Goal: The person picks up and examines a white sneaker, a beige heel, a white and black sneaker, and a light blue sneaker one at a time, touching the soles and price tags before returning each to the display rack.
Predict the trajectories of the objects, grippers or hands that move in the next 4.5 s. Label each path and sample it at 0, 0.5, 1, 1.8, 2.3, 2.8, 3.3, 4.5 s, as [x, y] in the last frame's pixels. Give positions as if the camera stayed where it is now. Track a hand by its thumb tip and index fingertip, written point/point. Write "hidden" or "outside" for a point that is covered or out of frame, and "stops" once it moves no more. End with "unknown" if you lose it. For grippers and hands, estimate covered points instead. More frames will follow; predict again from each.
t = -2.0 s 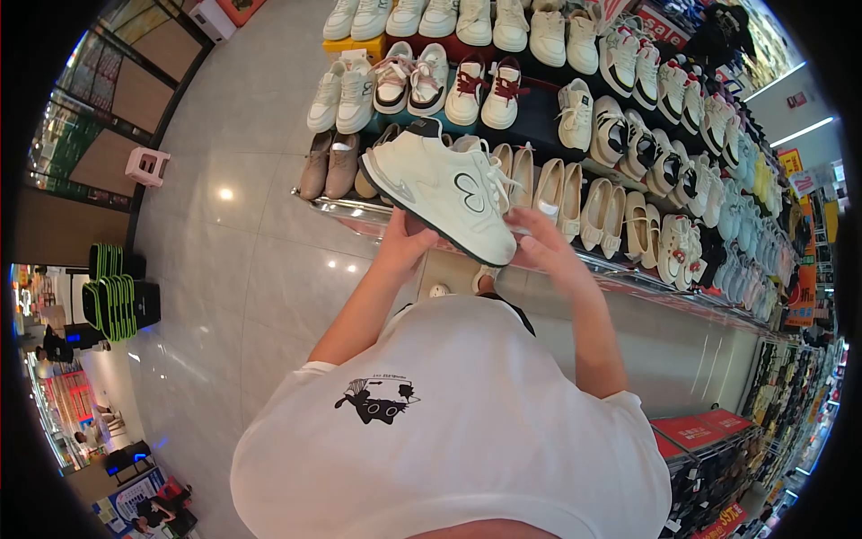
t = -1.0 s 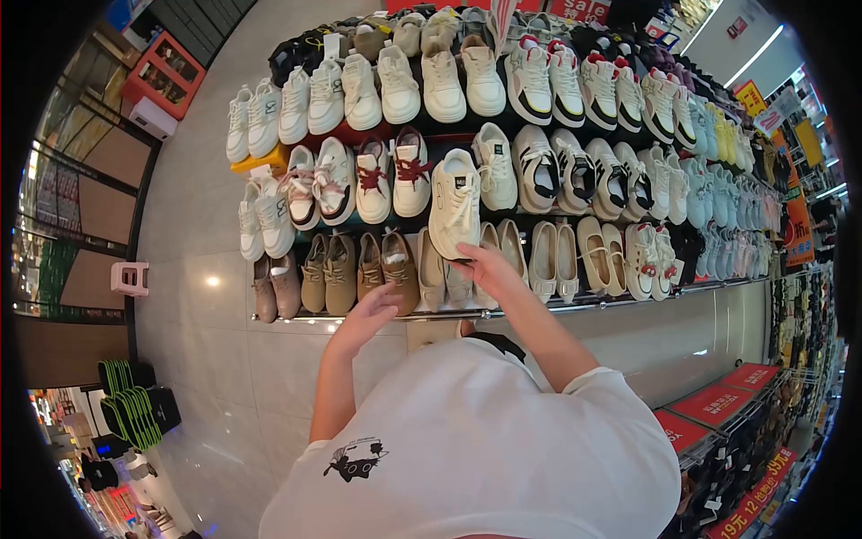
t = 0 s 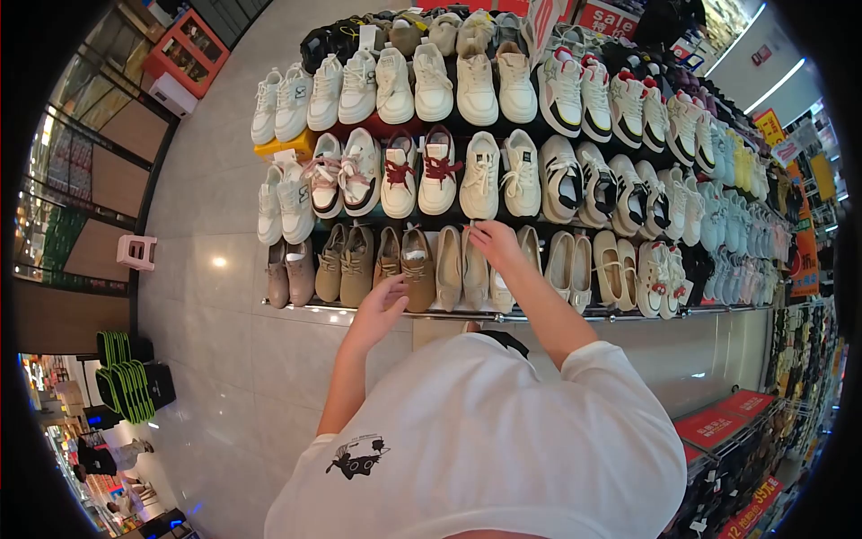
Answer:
left hand: [407, 300]/[405, 277] [404, 344]/[405, 322] [419, 358]/[442, 340] [686, 462]/[709, 472] [754, 450]/[752, 455] [736, 276]/[759, 286] [642, 240]/[653, 211] [645, 226]/[641, 213]
right hand: [480, 223]/[478, 218] [471, 307]/[470, 295] [535, 416]/[535, 419] [589, 415]/[586, 417] [583, 409]/[581, 407] [607, 380]/[604, 376] [608, 384]/[607, 379] [655, 359]/[653, 360]

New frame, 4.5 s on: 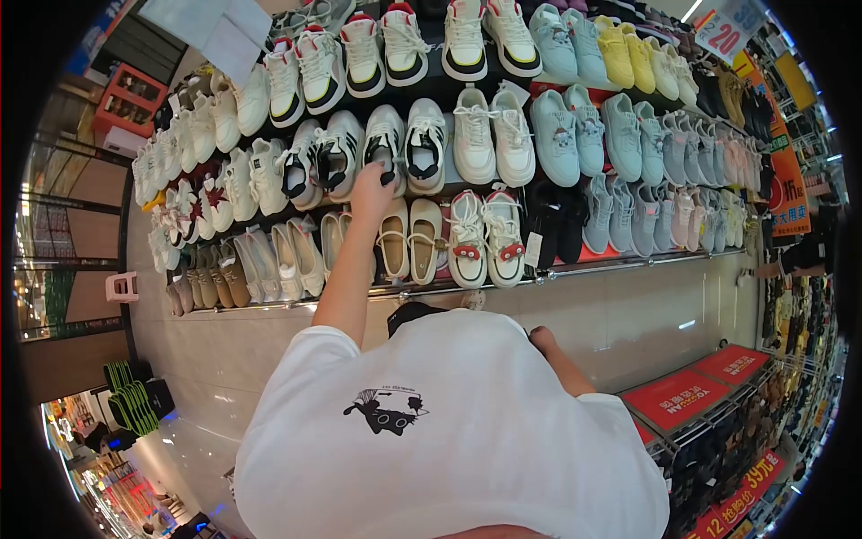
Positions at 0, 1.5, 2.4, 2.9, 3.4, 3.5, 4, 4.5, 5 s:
white sneaker with black stripes: [384, 146] [323, 303] [363, 285] [403, 222] [404, 203] [403, 203] [404, 222] [405, 227] [398, 232]
left hand: [395, 183]/[382, 170] [262, 346]/[260, 324] [302, 313]/[304, 293] [340, 242]/[340, 230] [365, 218]/[345, 219] [365, 217]/[345, 219] [382, 227]/[356, 225] [374, 233]/[361, 229] [369, 238]/[355, 240]
right hand: [530, 334]/[531, 335] [373, 348]/[368, 330] [347, 348]/[340, 324] [400, 266]/[393, 250] [405, 249]/[395, 236] [402, 243]/[393, 225] [409, 216]/[395, 194] [415, 230]/[413, 212] [409, 216]/[412, 200]

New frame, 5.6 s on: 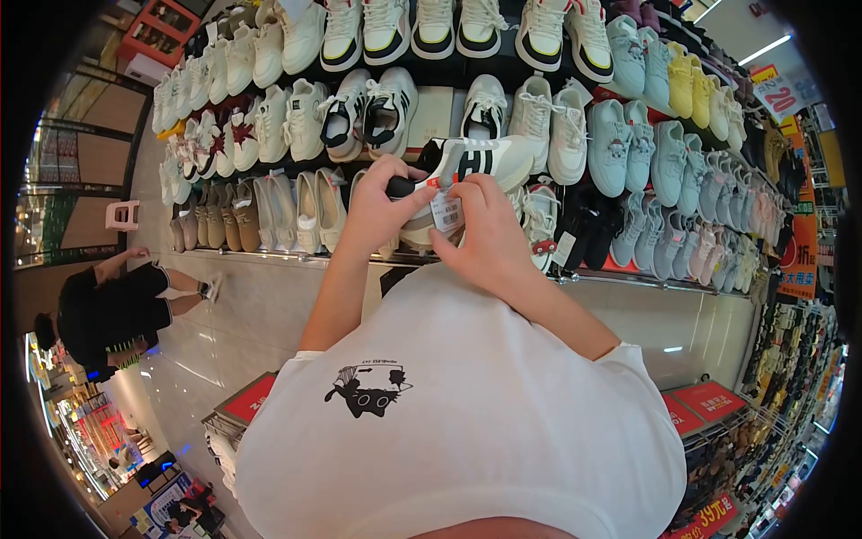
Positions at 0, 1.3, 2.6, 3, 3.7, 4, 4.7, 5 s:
white sneaker with black stripes: [465, 175] [440, 103] [439, 107] [436, 107] [423, 114] stops
white sneaker with black stripes: [346, 116] [346, 116] [346, 116] [346, 116] [346, 113] [342, 115] [303, 177] [302, 178]
left hand: [432, 193]/[406, 185] [451, 141]/[440, 133] [445, 150]/[438, 135] [443, 151]/[440, 134] [336, 154]/[329, 136] [327, 149]/[320, 136] [234, 195]/[230, 189] [246, 202]/[236, 201]
right hand: [443, 232]/[458, 191] [486, 224]/[490, 204] [478, 160]/[488, 151] [477, 160]/[485, 151] [401, 220]/[403, 204] [392, 220]/[398, 206] [279, 206]/[278, 188] [254, 227]/[263, 196]

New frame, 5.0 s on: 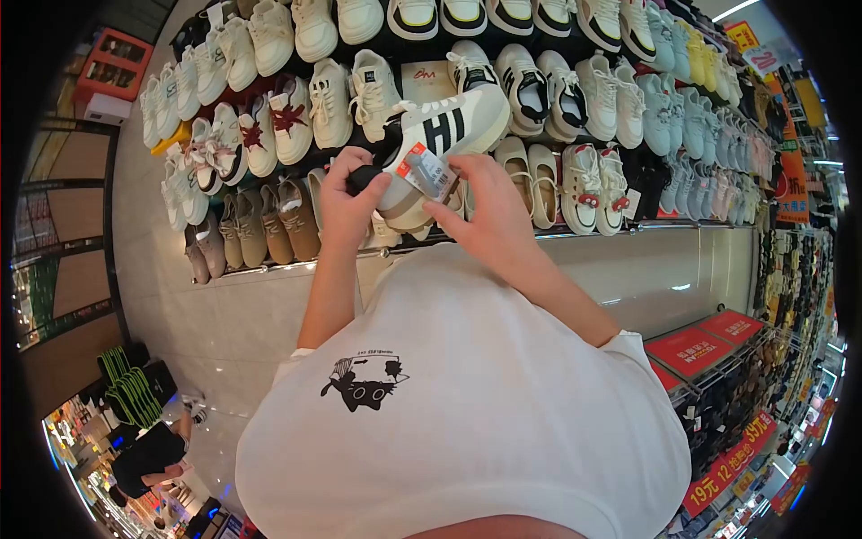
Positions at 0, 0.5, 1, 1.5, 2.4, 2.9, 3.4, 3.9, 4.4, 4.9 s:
white sneaker with black stripes: [434, 151] [457, 149] [470, 161] [454, 175] [439, 168] [455, 150] [412, 93] [429, 84] stops
left hand: [389, 179]/[366, 181] [417, 171]/[388, 176] [416, 183]/[395, 190] [401, 186]/[385, 187] [409, 182]/[390, 184] [433, 163]/[411, 164] [413, 104]/[389, 111] [443, 113]/[431, 100] [442, 123]/[438, 113] [440, 127]/[430, 97]
right hand: [436, 206]/[454, 164] [441, 223]/[466, 188] [480, 209]/[485, 190] [490, 200]/[493, 181] [424, 220]/[463, 160] [457, 203]/[478, 168] [498, 199]/[503, 178] [503, 225]/[509, 206] [499, 240]/[506, 222] [541, 250]/[546, 230]

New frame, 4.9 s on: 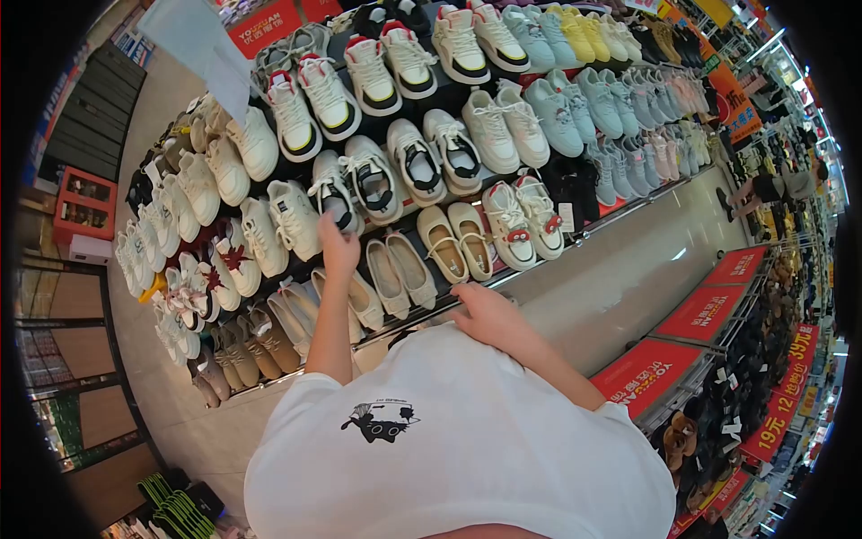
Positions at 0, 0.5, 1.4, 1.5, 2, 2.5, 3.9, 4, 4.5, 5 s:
light blue sneaker: [555, 117] [555, 117] [555, 117] [555, 117] [556, 120] [588, 124] [590, 171] [578, 170] [590, 107] [566, 103]
left hand: [350, 232]/[331, 210] [467, 208]/[471, 196] [584, 148]/[574, 125] [584, 133]/[574, 111] [571, 105]/[558, 94] [603, 112]/[600, 116] [608, 155]/[604, 135] [595, 156]/[589, 139] [609, 97]/[603, 102] [582, 89]/[573, 89]
right hand: [455, 315]/[457, 294] [589, 287]/[590, 274] [617, 333]/[613, 335] [625, 325]/[622, 327] [647, 276]/[645, 278] [661, 242]/[659, 243] [643, 235]/[642, 236] [644, 235]/[643, 236] [643, 261]/[641, 262] [648, 271]/[645, 273]

